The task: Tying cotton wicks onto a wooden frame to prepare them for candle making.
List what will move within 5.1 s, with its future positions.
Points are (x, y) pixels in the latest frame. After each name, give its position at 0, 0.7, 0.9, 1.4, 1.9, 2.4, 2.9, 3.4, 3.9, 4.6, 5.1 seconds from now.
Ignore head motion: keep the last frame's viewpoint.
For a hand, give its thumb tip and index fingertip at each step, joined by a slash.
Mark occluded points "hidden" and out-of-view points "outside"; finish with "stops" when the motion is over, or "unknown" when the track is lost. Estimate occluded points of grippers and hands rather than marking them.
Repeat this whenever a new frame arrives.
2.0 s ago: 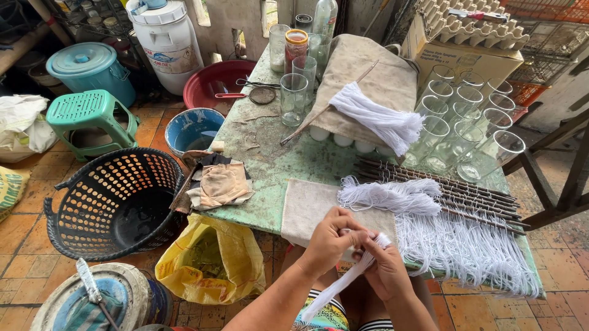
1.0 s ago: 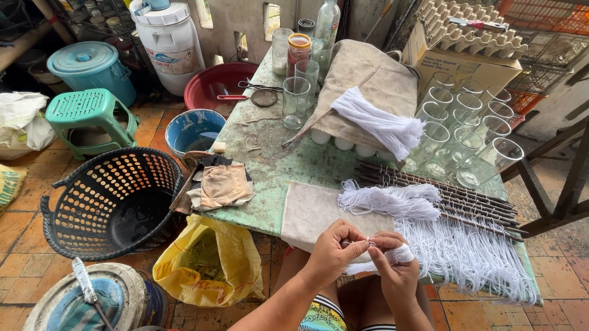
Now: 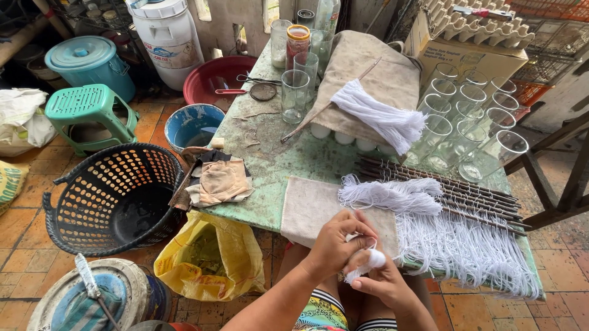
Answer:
small bundle of knotted white wicks: (372, 261) (400, 227) (393, 234) (391, 234) (359, 220) (401, 254) (399, 276) (402, 275) (411, 263) (447, 251) (385, 249)
single white cotton wick: hidden hidden hidden (299, 196) (329, 213) (363, 228) (342, 225) (352, 237) (350, 224) (375, 212) (363, 233)
left hand: (374, 242)/(374, 240) (341, 208)/(339, 203) (343, 205)/(339, 204) (288, 173)/(290, 176) (324, 209)/(325, 205) (340, 224)/(343, 230) (297, 199)/(297, 196) (324, 233)/(321, 230) (313, 199)/(309, 199) (311, 199)/(308, 201) (363, 234)/(365, 231)
right hand: (355, 278)/(359, 256) (369, 215)/(378, 196) (344, 225)/(365, 194) (352, 221)/(361, 201) (334, 223)/(334, 217) (401, 232)/(395, 233) (419, 244)/(415, 243) (420, 245)/(415, 243) (403, 244)/(400, 243) (449, 229)/(447, 230) (367, 234)/(368, 233)

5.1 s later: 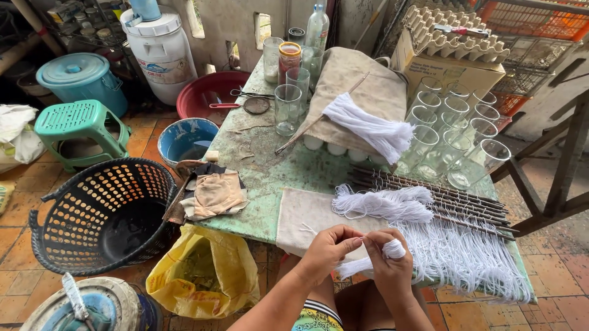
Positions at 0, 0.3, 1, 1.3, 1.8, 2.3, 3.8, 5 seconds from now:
small bundle of knotted white wicks: (385, 254) (374, 252) (392, 254) (392, 253) (377, 256) (369, 261) (386, 228) (378, 247)
left hand: (362, 240)/(364, 237) (368, 244)/(367, 244) (365, 241)/(365, 236) (367, 244)/(367, 244) (359, 242)/(356, 244) (364, 242)/(365, 239) (241, 160)/(247, 165) (350, 223)/(353, 211)
right hand: (366, 240)/(367, 239) (369, 243)/(363, 239) (373, 245)/(372, 246) (369, 243)/(372, 243) (378, 241)/(373, 246) (369, 264)/(357, 238) (358, 227)/(375, 203) (356, 239)/(353, 240)

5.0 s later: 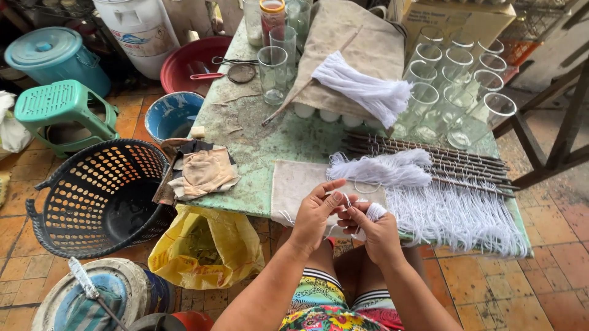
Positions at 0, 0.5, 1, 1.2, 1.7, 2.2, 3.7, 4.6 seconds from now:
small bundle of knotted white wicks: (372, 215) (377, 216) (557, 248) (528, 237) (395, 232) (395, 244) (442, 229) (354, 269)
single white cotton wick: hidden hidden (540, 198) (487, 204) (372, 217) (335, 208) (350, 208) (374, 242)
single white cotton wick: hidden hidden (283, 166) (307, 149) (302, 177) stops
left hand: (342, 193)/(344, 180) (347, 201)/(339, 175) (272, 153)/(272, 139) (304, 147)/(306, 138) (379, 221)/(386, 219) (288, 199)/(285, 199) (295, 207)/(291, 207) (377, 239)/(377, 232)
right hand: (349, 208)/(347, 209) (353, 208)/(350, 209) outside/(578, 205) (500, 219)/(500, 217) (387, 212)/(381, 217) (402, 217)/(398, 217) (433, 211)/(434, 216) (360, 229)/(355, 229)

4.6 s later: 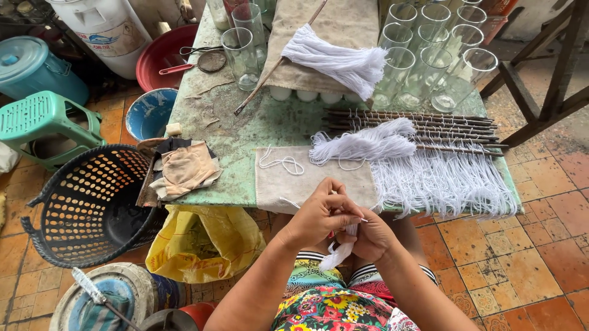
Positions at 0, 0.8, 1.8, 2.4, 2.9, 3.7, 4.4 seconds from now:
small bundle of knotted white wicks: (343, 248) (376, 206) (423, 212) (351, 196) (356, 193) (387, 223) (387, 218)
single white cotton wick: (359, 220) (352, 198) (347, 192) hidden hidden hidden hidden
single white cotton wick: (282, 164) (282, 164) (282, 164) (293, 164) (308, 177) (330, 188) (324, 184)
left hand: (359, 217)/(359, 210) (350, 200)/(349, 198) (314, 187)/(315, 190) (322, 182)/(323, 183) (346, 178)/(356, 175) (313, 196)/(311, 193) (280, 170)/(278, 170)
right hand: (346, 208)/(341, 209) (352, 199)/(357, 197) (459, 186)/(470, 163) (328, 195)/(329, 168) (337, 186)/(332, 187) (396, 190)/(390, 187) (386, 193)/(381, 192)

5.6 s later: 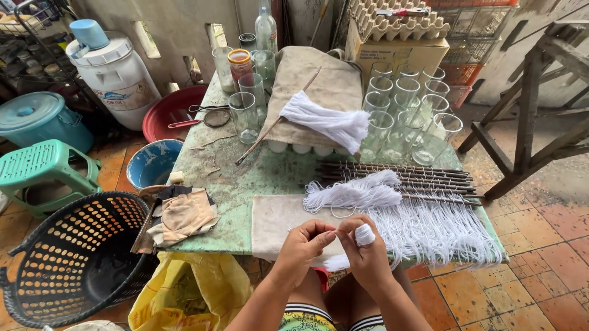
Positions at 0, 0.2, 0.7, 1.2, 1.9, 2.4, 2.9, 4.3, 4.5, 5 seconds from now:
small bundle of knotted white wicks: (359, 241) (365, 233) (345, 256) (359, 242) (364, 242) (344, 263) (348, 269) (412, 228) (400, 261) (460, 192)
wooden stick strung with white wicks: (311, 118) (311, 118) (311, 118) (311, 118) (311, 118) (311, 118) (311, 118) (311, 118) (315, 115) (371, 142)
left hand: (334, 233)/(335, 232) (334, 232)/(332, 232) (329, 228)/(330, 226) (339, 240)/(338, 242) (337, 237)/(335, 241) (335, 232)/(338, 233) (357, 259)/(363, 256) (266, 152)/(252, 130) (262, 148)/(260, 147) (252, 172)/(251, 171)
right hand: (341, 231)/(342, 234) (350, 224)/(352, 227) (336, 236)/(336, 236) (343, 236)/(340, 237) (356, 233)/(353, 240) (320, 284)/(327, 282) (330, 288)/(332, 232) (412, 227)/(407, 225) (418, 234)/(413, 232) (466, 185)/(459, 182)

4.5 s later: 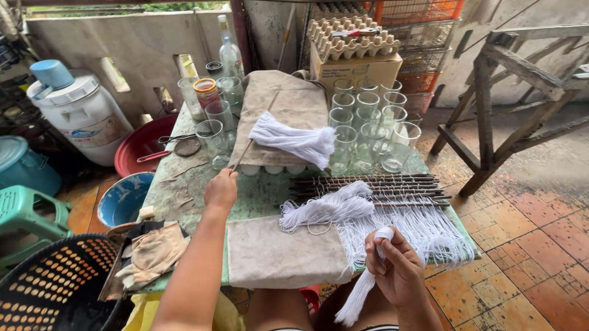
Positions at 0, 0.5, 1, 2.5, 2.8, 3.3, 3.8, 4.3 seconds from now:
small bundle of knotted white wicks: (370, 271) (410, 199) (363, 245) (425, 246) (412, 256) (385, 255) (378, 254) (376, 251)
wooden stick strung with white wicks: (280, 137) (326, 161) (347, 258) (301, 278) (305, 276) (335, 280) (315, 272) (320, 271)
left hand: (233, 173)/(232, 173) (216, 201)/(216, 200) unknown
right hand: (383, 242)/(378, 241) (415, 191)/(408, 190) (358, 248)/(339, 233) (409, 252)/(429, 233) (395, 254)/(407, 237) (380, 253)/(393, 243) (388, 253)/(393, 247) (386, 251)/(383, 252)

